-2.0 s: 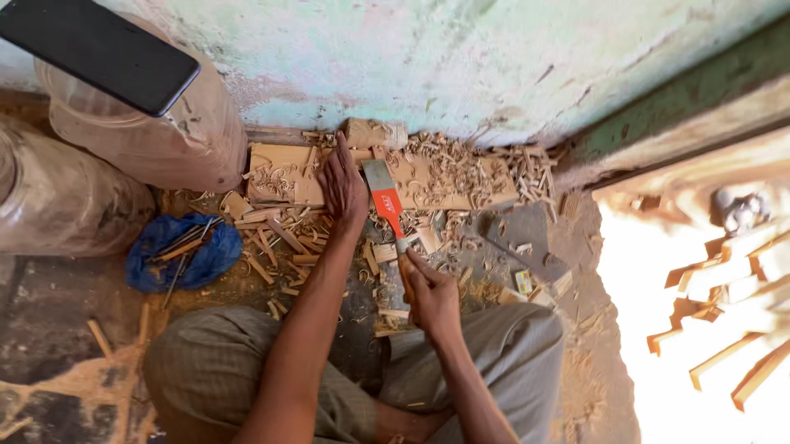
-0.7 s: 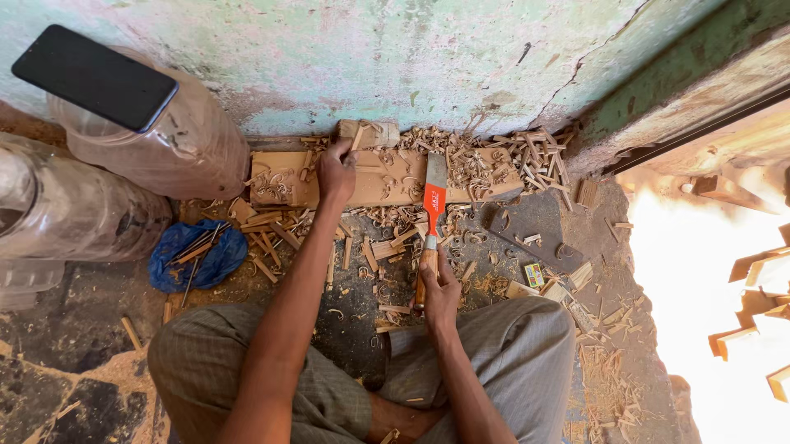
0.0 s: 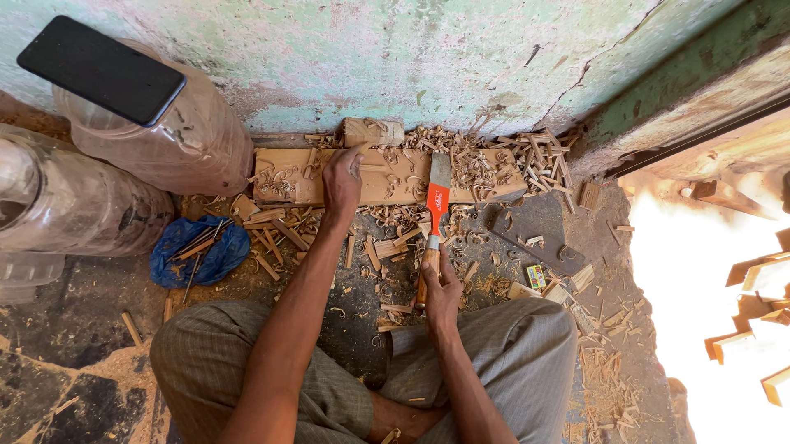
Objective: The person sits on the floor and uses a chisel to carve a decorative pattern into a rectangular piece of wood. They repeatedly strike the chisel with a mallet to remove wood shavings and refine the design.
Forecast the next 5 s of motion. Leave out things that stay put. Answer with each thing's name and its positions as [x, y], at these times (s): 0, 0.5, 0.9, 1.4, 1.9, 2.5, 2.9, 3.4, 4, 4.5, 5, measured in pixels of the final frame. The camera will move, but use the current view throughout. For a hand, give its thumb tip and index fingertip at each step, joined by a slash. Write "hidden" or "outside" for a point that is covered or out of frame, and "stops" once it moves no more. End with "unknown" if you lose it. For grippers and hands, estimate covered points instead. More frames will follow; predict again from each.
wide chisel with orange blade and wooden handle: [436, 222] [438, 223] [445, 224] [421, 227] [418, 224] [418, 223] [419, 223] [417, 223] [427, 222] [409, 219] [399, 226]
left hand: [358, 157]/[361, 146] [370, 170]/[373, 165] [375, 166]/[374, 161] [356, 163]/[352, 162] [360, 159]/[356, 154] [361, 161]/[356, 151] [360, 160]/[355, 148] [358, 160]/[353, 144] [353, 162]/[349, 141] [375, 173]/[364, 146] [374, 173]/[381, 170]
right hand: [424, 265]/[440, 246] [421, 278]/[447, 250] [435, 274]/[455, 252] [403, 279]/[426, 259] [400, 274]/[421, 250] [399, 273]/[420, 250] [400, 274]/[419, 251] [397, 273]/[418, 250] [405, 275]/[431, 250] [414, 276]/[424, 253] [407, 278]/[416, 258]

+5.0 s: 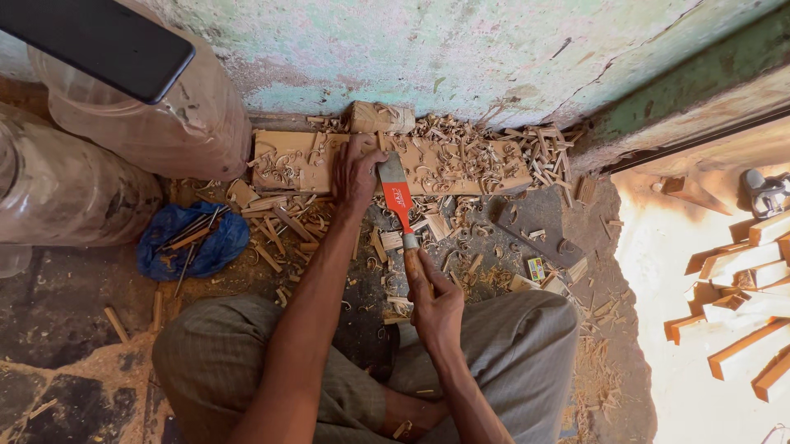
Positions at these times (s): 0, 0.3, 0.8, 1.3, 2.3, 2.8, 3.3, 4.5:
wide chisel with orange blade and wooden handle: [405, 220] [399, 203] [405, 217] [398, 204] [434, 221] [432, 221] [399, 214] [397, 207]
left hand: [373, 161]/[381, 159] [370, 171]/[383, 150] [374, 158]/[381, 158] [371, 148]/[376, 145] [371, 154]/[374, 142] [373, 161]/[374, 147] [371, 154]/[375, 145] [376, 147]/[376, 139]
right hand: [414, 273]/[420, 252] [408, 257]/[412, 239] [413, 267]/[419, 247] [406, 248]/[412, 233] [435, 270]/[447, 250] [431, 270]/[443, 252] [410, 267]/[414, 248] [399, 239]/[408, 228]

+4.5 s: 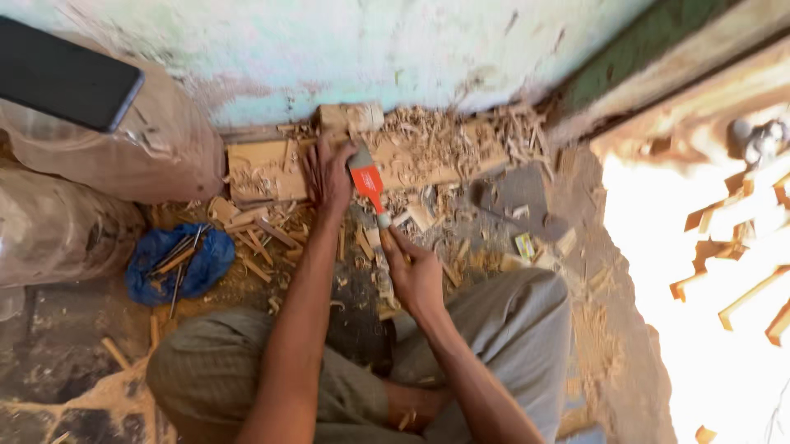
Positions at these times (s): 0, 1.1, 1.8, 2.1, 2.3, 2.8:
wide chisel with orange blade and wooden handle: [378, 203] [407, 204] [384, 193] [383, 193] [385, 193] [387, 200]
small wooden peg: hidden [362, 143] [455, 177] [465, 204] [458, 219] [476, 154]
left hand: [352, 148]/[350, 139] [351, 116]/[361, 124] [462, 187]/[463, 170] [467, 215]/[463, 216] [464, 223]/[458, 229] [475, 154]/[473, 158]
right hand: [384, 234]/[392, 222] [405, 249]/[415, 229] [376, 236]/[394, 216] [367, 248]/[373, 245] [372, 248]/[371, 244] [380, 253]/[385, 235]

